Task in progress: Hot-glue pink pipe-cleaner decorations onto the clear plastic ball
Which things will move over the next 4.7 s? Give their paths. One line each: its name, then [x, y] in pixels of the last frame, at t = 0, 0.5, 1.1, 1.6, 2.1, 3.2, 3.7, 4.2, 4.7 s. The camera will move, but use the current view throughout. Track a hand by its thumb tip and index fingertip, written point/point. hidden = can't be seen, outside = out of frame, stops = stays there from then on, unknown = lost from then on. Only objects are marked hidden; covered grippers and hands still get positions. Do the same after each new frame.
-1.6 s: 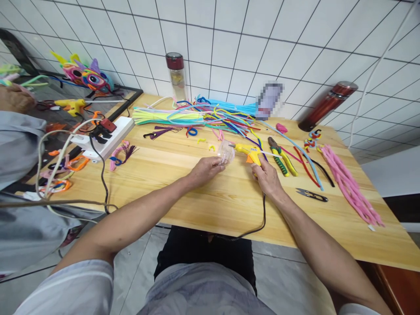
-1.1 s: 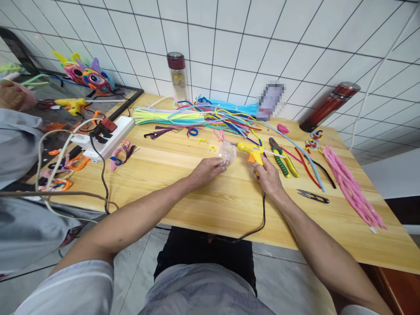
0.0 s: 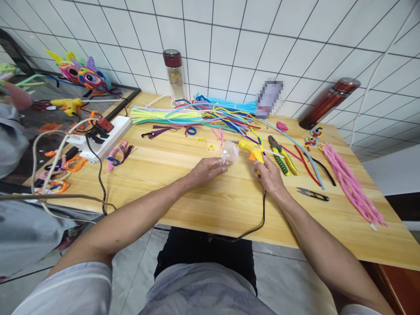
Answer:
clear plastic ball: [230, 153] [228, 153] [226, 150] [226, 150] [224, 148] stops
left hand: [226, 169]/[232, 165] [227, 168]/[232, 164] [227, 165]/[230, 160] [227, 166]/[230, 161] [225, 162]/[228, 156] [219, 159]/[219, 155] [220, 156]/[220, 153] [212, 153]/[213, 148] [214, 156]/[214, 151]

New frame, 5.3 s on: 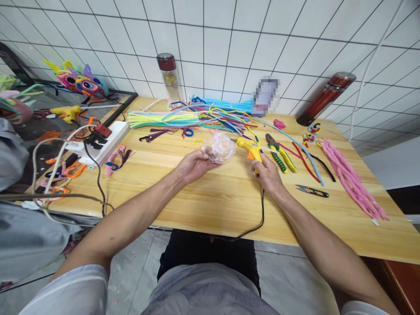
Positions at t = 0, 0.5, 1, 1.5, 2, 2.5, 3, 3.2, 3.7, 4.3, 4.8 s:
left hand: [208, 158]/[209, 153] [208, 158]/[209, 151] [207, 157]/[209, 149] [208, 158]/[212, 147] [209, 158]/[207, 153] [212, 160]/[211, 156] [205, 157]/[209, 149] [202, 156]/[210, 146] [202, 156]/[214, 141] [202, 156]/[213, 142] [204, 158]/[210, 150]

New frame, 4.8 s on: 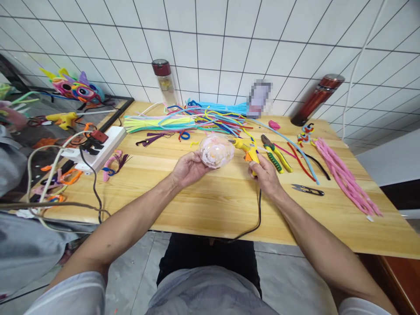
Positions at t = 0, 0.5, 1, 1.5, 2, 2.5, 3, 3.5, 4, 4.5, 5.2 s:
clear plastic ball: [217, 151] [217, 150] [212, 147] [212, 146] [209, 146] [198, 143] [199, 144] [200, 144] [200, 144] [203, 145] [202, 146]
yellow hot glue gun: [249, 149] [250, 147] [248, 149] [243, 153] [241, 153] [243, 140] [239, 145] [241, 144] [240, 144] [242, 142] [242, 141]
left hand: [200, 160]/[206, 153] [200, 160]/[206, 152] [198, 158]/[207, 141] [198, 158]/[208, 139] [195, 157]/[205, 139] [188, 150]/[196, 141] [188, 150]/[197, 140] [188, 151]/[197, 140] stops
right hand: [250, 162]/[249, 165] [250, 161]/[250, 166] [249, 162]/[250, 167] [244, 163]/[241, 164] [241, 164]/[238, 165] [243, 154]/[245, 160] [239, 158]/[238, 162] [239, 159]/[238, 163] [239, 158]/[237, 161] stops

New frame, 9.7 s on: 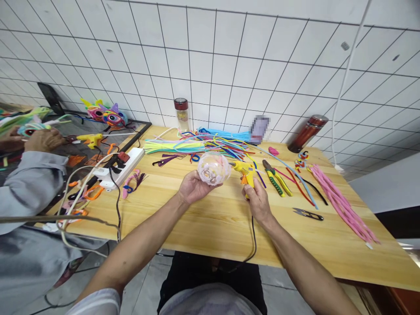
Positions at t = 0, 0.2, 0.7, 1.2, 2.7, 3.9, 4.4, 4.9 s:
yellow hot glue gun: [247, 171] [246, 171] [246, 171] [245, 172] [259, 167] [246, 175] [244, 175] hidden
right hand: [246, 184]/[243, 184] [244, 184]/[242, 185] [245, 185]/[242, 184] [244, 184]/[240, 184] [249, 182]/[252, 177] [242, 186]/[241, 183] [241, 187]/[240, 186] unknown

